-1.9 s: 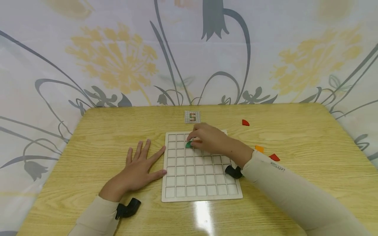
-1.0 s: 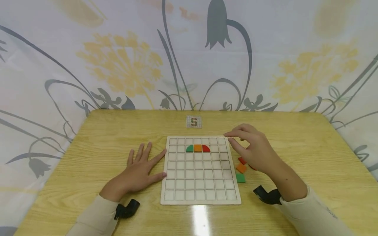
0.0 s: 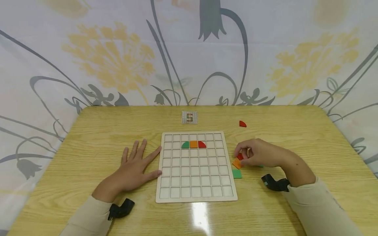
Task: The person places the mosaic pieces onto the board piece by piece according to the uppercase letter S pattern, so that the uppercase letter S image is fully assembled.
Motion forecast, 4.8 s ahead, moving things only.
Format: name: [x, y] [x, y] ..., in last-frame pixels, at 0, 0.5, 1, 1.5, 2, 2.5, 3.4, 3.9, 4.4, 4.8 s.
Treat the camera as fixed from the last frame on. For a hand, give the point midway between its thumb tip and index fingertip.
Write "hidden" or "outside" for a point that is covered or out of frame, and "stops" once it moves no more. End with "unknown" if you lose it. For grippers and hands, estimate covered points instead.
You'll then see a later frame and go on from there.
orange square tile: [237, 164] [237, 164] [237, 162] [236, 162] [235, 162] [236, 157] [226, 151] [212, 143] [199, 137] [193, 129]
right hand: [238, 161] [239, 164] [238, 163] [237, 163] [237, 162] [236, 159] [225, 152] [212, 146] [198, 140] [192, 132]

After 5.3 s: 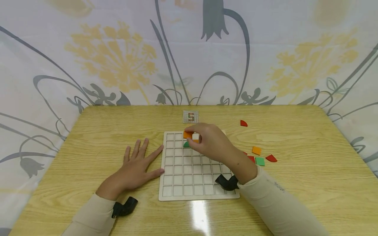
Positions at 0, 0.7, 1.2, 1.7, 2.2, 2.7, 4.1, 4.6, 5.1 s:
orange square tile: [188, 135] [188, 151] stops
right hand: [188, 136] [187, 153] stops

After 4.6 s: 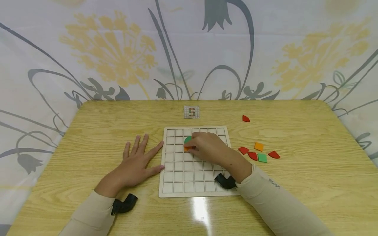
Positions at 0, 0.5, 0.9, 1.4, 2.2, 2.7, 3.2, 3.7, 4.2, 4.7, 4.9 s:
right hand: [188, 151] [187, 150] [187, 147] [197, 134] [236, 112] [243, 115] [244, 119] [241, 122] stops

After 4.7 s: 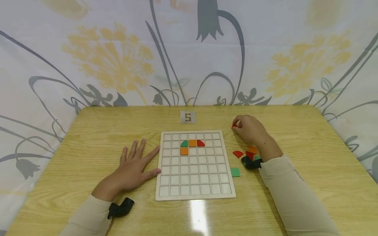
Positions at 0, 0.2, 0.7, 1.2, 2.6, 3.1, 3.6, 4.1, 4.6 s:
red quarter-circle tile: [234, 126] [234, 126] [234, 125] [233, 126] [216, 125] [201, 132] [192, 138] [187, 145] [184, 153]
right hand: [234, 127] [234, 127] [234, 127] [232, 128] [216, 128] [202, 136] [194, 142] [189, 147] [188, 156]

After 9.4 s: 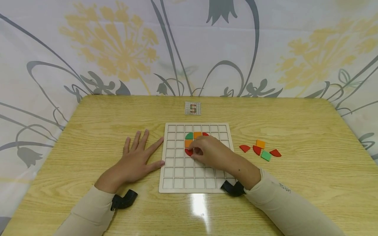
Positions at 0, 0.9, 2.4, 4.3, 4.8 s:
green square tile: hidden [242, 168] [242, 167] [242, 166] [244, 161]
right hand: [191, 154] [228, 144] [244, 167] [243, 167] [245, 163]

